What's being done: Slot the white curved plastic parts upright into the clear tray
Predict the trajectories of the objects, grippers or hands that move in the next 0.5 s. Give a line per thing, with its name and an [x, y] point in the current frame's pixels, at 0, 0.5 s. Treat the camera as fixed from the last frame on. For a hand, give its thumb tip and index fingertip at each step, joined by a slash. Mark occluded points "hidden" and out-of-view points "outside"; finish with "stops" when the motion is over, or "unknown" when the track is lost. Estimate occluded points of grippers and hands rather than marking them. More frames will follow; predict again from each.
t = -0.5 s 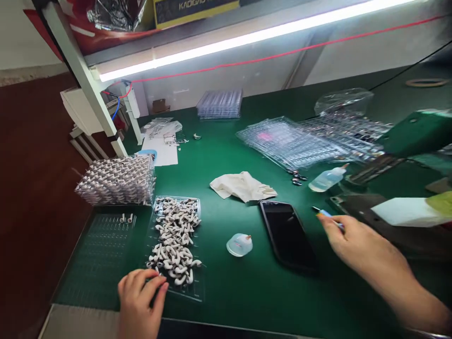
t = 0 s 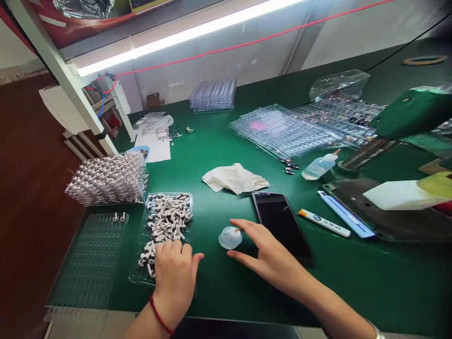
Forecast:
small round translucent squeeze bottle: [230, 237] [255, 251]
left hand: [197, 254]/[190, 258] [189, 260]/[186, 263]
right hand: [231, 246]/[229, 222] [248, 257]/[245, 242]

